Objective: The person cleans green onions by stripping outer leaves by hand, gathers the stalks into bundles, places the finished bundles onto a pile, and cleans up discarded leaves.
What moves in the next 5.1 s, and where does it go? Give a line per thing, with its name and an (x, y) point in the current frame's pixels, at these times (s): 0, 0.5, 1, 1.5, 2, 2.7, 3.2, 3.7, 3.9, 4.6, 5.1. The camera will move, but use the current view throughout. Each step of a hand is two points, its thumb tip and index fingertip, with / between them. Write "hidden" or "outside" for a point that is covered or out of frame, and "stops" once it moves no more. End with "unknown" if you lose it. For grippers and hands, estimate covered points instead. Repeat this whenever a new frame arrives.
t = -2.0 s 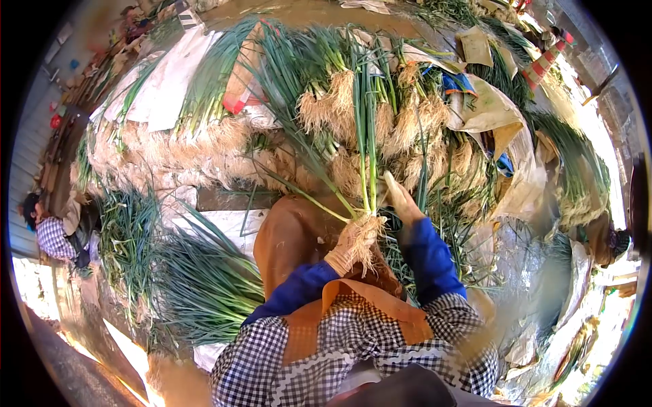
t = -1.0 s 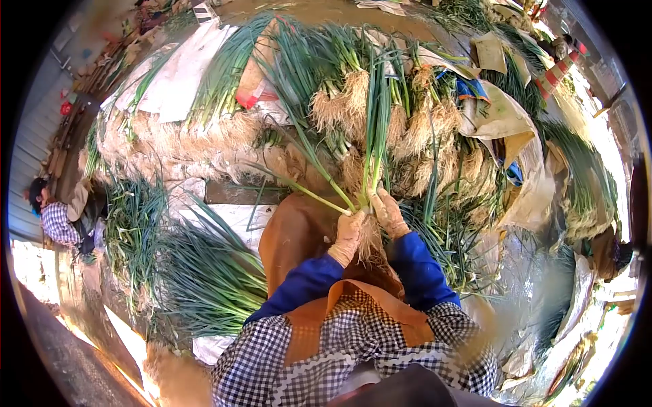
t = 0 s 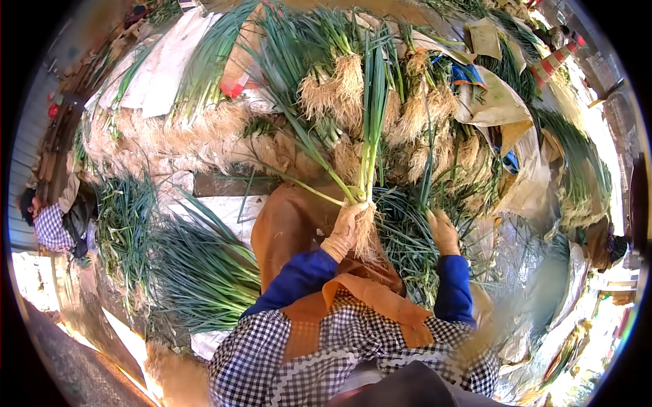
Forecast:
bunch of green onions: (357, 173) (373, 180) (365, 163) (381, 149) (346, 142) (337, 125) (365, 171) (362, 171) (364, 176) (358, 173) (372, 177)
green onion with roots: hidden hidden hidden hidden hidden (440, 115) (421, 154) (408, 156) (413, 159) stops
left hand: (360, 201)/(364, 197) (383, 218)/(386, 217) (368, 209)/(368, 197) (368, 195)/(379, 194) (350, 183)/(363, 173) (369, 175)/(370, 169) (405, 226)/(407, 220) (386, 210)/(390, 204) (394, 212)/(394, 211) (397, 219)/(400, 225) (393, 219)/(395, 214)
right hand: (428, 214)/(430, 212) (403, 218)/(401, 226) (371, 211)/(369, 208) (399, 179)/(393, 181) (433, 161)/(435, 155) (438, 149)/(429, 146) (417, 167)/(413, 166) (449, 244)/(453, 243) (408, 200)/(409, 198) (418, 202)/(413, 198) (443, 239)/(452, 235)

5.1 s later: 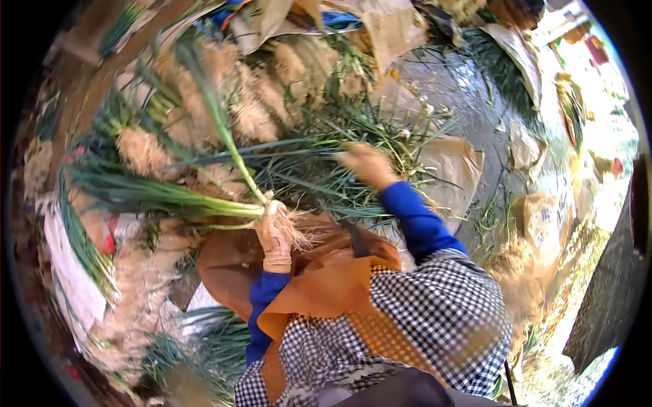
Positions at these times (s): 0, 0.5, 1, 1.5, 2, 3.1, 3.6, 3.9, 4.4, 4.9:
bunch of green onions: (219, 198) (222, 186) (215, 197) (199, 205) (60, 291) (190, 203) (207, 190) (206, 193) stops
green onion with roots: (232, 148) (231, 122) (228, 142) (208, 150) hidden hidden hidden hidden hidden hidden
green onion with roots: hidden hidden hidden hidden (183, 78) (209, 129) (222, 129) (220, 132) (219, 135) (222, 138)
left hand: (271, 205)/(272, 196) (284, 198)/(284, 198) (262, 204)/(263, 198) (240, 210)/(246, 198) (91, 323)/(93, 313) (238, 198)/(246, 190) (242, 199)/(252, 192) (241, 202)/(252, 193) (245, 199)/(255, 191) (250, 196)/(258, 189)
right hand: (343, 159)/(350, 144) (246, 154)/(262, 156) (331, 157)/(328, 151) (266, 192)/(275, 205) (189, 83)/(197, 71) (220, 130)/(220, 151) (252, 119)/(246, 136) (245, 141)/(238, 150) (324, 187)/(323, 180) (314, 238)/(323, 236)

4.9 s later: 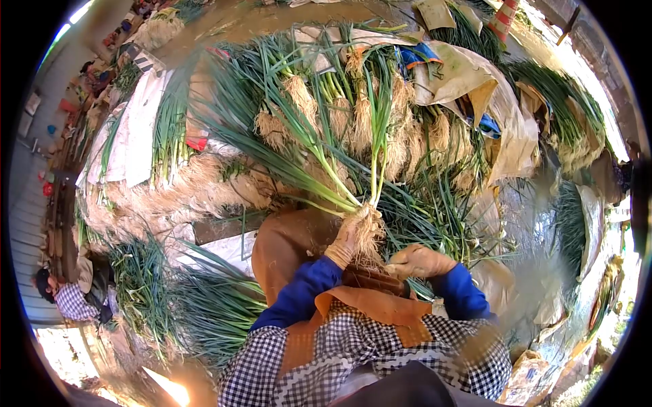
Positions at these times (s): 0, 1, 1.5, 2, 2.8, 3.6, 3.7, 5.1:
bunch of green onions: (334, 183) (336, 185) (333, 185) (295, 173) (311, 183) (318, 199) (320, 197) (323, 202)
left hand: (366, 208)/(374, 207) (371, 207)/(376, 205) (362, 206)/(372, 207) (284, 211)/(304, 217) (363, 207)/(372, 201) (368, 221)/(375, 214) stops
right hand: (393, 269)/(398, 272) (433, 223)/(436, 218) (380, 187)/(375, 196) (407, 173)/(403, 170) (393, 211)/(378, 200) (446, 229)/(453, 228) (427, 206)/(427, 204) (380, 189)/(382, 195)

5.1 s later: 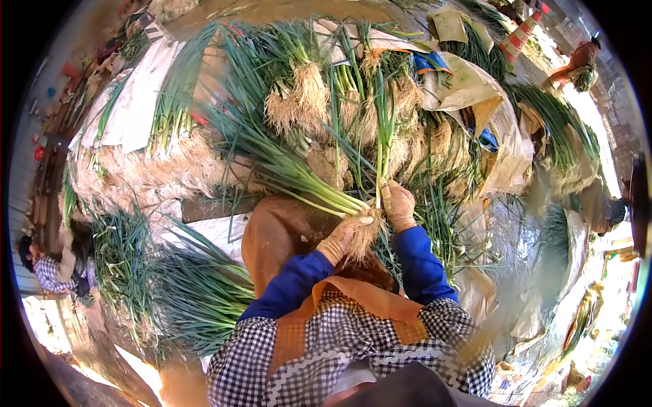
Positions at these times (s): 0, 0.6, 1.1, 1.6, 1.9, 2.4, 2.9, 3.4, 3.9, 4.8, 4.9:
bunch of green onions: (324, 189) (327, 188) (324, 181) (320, 173) (243, 136) (328, 180) (329, 182) (344, 192) (339, 185) stops
green onion with roots: (383, 158) (383, 156) (373, 140) (358, 137) hidden hidden hidden hidden hidden hidden hidden
green onion with roots: hidden hidden hidden hidden hidden (393, 149) (385, 154) (392, 169) (387, 165) (377, 162) (378, 161)
left hand: (369, 217)/(377, 204) (366, 219)/(375, 204) (368, 210)/(374, 201) (339, 205)/(357, 189) (253, 193)/(259, 155) (374, 205)/(382, 198) (374, 209)/(377, 203) (380, 227)/(388, 218) (364, 218)/(370, 210) stops
right hand: (382, 183)/(382, 190) (393, 193)/(387, 193) (395, 179)/(387, 183) (403, 127)/(400, 126) (396, 83)/(409, 83) (399, 203)/(391, 196) (380, 183)/(385, 181) (395, 194)/(393, 198) (440, 238)/(445, 235) (390, 192)/(389, 189) (378, 184)/(381, 174)

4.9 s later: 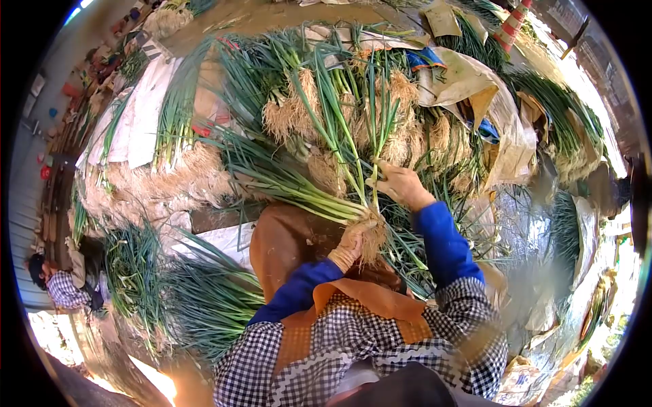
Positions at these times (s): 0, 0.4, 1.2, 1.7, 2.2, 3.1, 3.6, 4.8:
bunch of green onions: (336, 191) (334, 192) (339, 193) (336, 189) (330, 187) (332, 190) (329, 193) (326, 201)
left hand: (368, 222)/(374, 215) (368, 220)/(374, 215) (365, 221)/(370, 210) (357, 211)/(368, 204) (357, 210)/(366, 205) (358, 221)/(366, 209) (355, 233)/(365, 219) (359, 239)/(365, 235)
right hand: (377, 183)/(379, 173) (383, 207)/(381, 206) (387, 206)/(392, 211) (383, 240)/(390, 242) (374, 208)/(370, 203) (380, 204)/(384, 193) (408, 163)/(411, 154) (342, 152)/(340, 153)

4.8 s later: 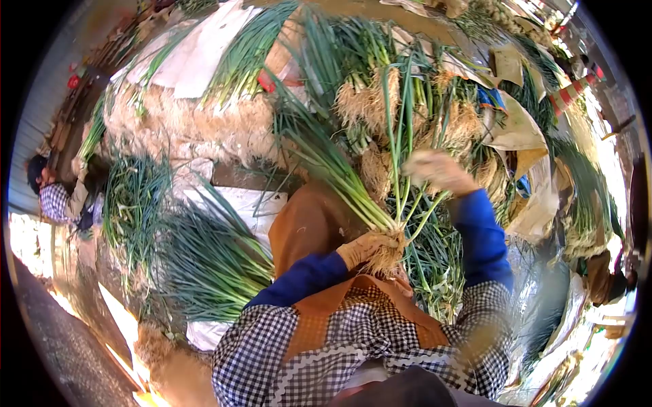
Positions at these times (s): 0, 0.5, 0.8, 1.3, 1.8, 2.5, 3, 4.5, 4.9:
bunch of green onions: (375, 198) (373, 196) (380, 199) (292, 23) (335, 130) (365, 187) (365, 186) (381, 182) (379, 179)
green onion with roots: hidden hidden hidden (444, 111) (452, 157) (430, 169) (430, 165) (440, 164) (432, 160)
left hand: (395, 244)/(401, 243) (391, 242)/(397, 241) (393, 244)/(400, 241) outside (389, 165)/(401, 163) (407, 233)/(413, 224) (407, 232)/(414, 228) (410, 221)/(418, 215) (397, 223)/(408, 219)
right hand: (418, 160)/(414, 160) (399, 109)/(395, 107) (479, 197)/(477, 193) (447, 127)/(451, 128) (444, 199)/(436, 193) (430, 201)/(432, 213) (430, 174)/(428, 176) (447, 207)/(439, 208) (418, 203)/(404, 200)

